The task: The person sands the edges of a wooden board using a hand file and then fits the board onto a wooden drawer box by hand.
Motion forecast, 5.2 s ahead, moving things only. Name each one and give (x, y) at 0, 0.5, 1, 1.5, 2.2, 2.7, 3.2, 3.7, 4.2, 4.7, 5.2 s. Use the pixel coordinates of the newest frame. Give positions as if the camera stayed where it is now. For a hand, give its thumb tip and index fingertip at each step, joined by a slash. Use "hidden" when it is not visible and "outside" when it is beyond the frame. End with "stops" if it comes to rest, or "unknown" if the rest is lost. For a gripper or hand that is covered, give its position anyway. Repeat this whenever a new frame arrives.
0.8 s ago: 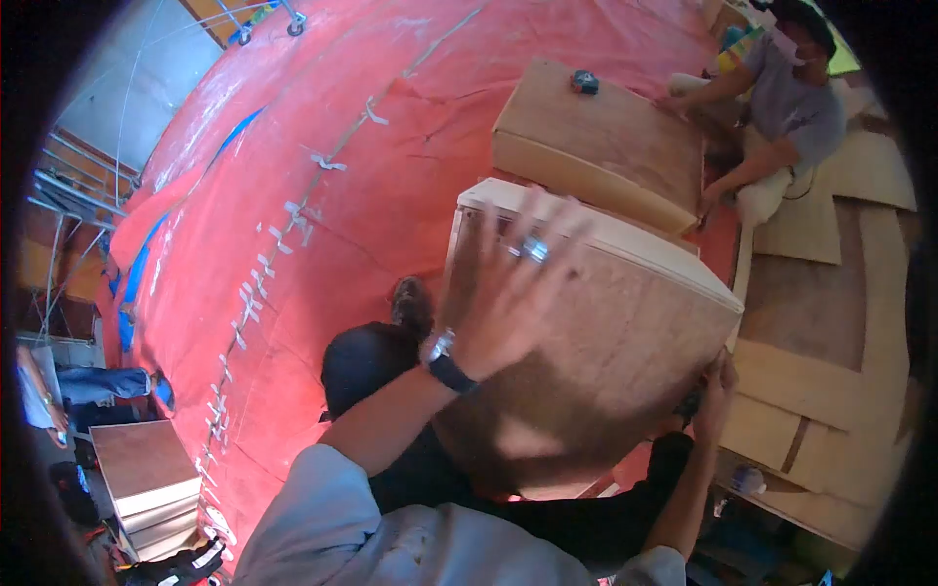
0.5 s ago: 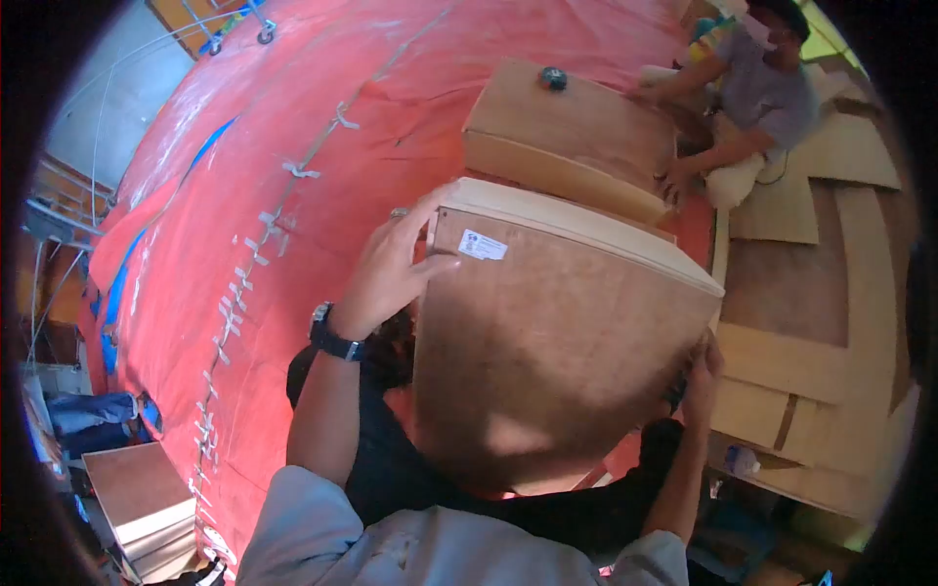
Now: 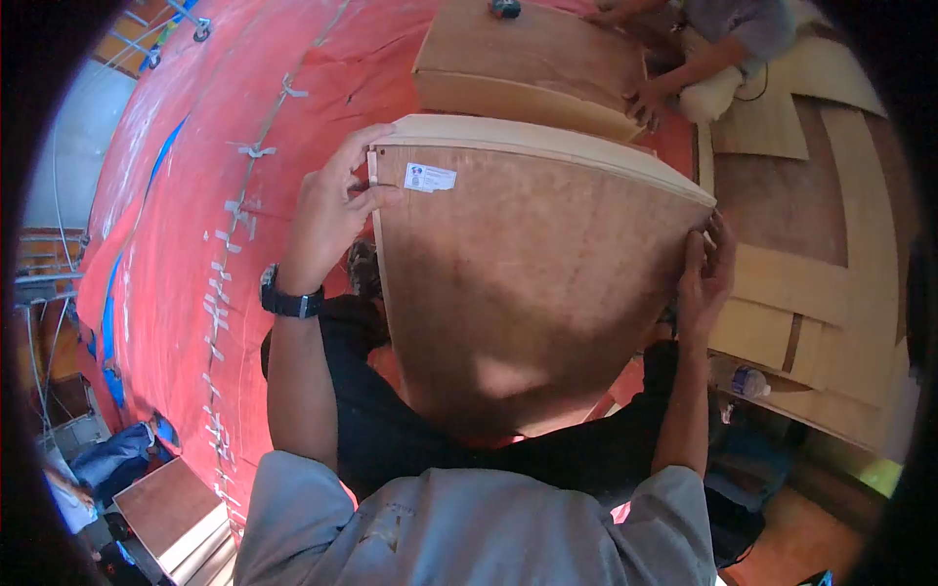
wooden drawer box with white-stickered plywood panel: (528, 271) (530, 257) (525, 252) (527, 256) (528, 258) (528, 255) (529, 253) (531, 256) (553, 253) (593, 243) (614, 246)
left hand: (396, 190)/(390, 126) (391, 189)/(387, 126) (388, 178)/(383, 125) (411, 200)/(367, 149) (412, 210)/(381, 162) (402, 202)/(378, 158) (402, 195)/(378, 160) (400, 196)/(378, 160) (405, 188)/(385, 169) (483, 176)/(484, 117) (495, 154)/(479, 133)
right hand: (697, 235)/(714, 210) (701, 225)/(714, 201) (711, 219)/(713, 202) (703, 231)/(710, 213) (699, 238)/(713, 214) (697, 239)/(711, 214) (699, 243)/(713, 215) (699, 246)/(715, 214) (698, 246)/(714, 217) (697, 250)/(716, 219) (693, 264)/(721, 226)

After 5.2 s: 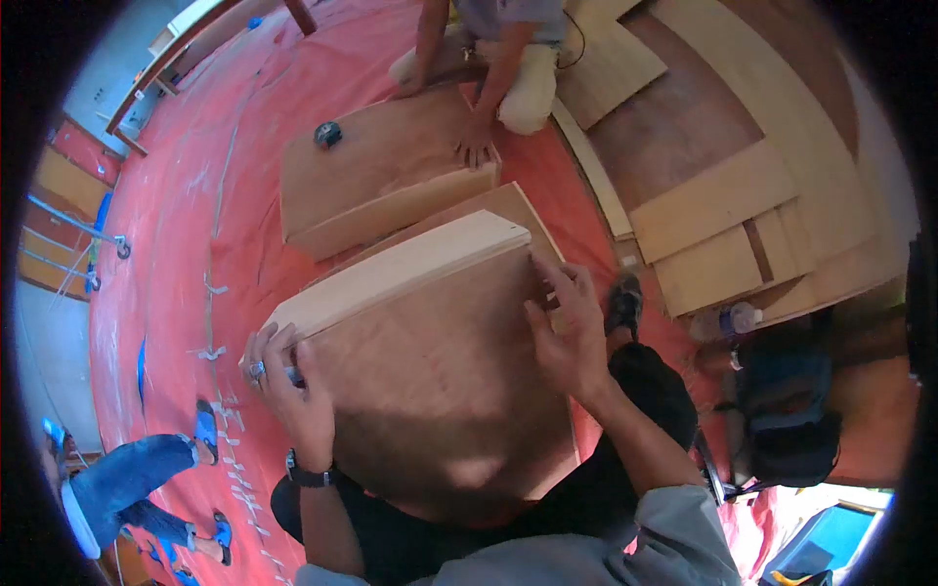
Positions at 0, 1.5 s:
wooden drawer box with white-stickered plywood panel: (428, 359) (484, 365)
right hand: (538, 309)/(539, 255) (555, 333)/(557, 294)

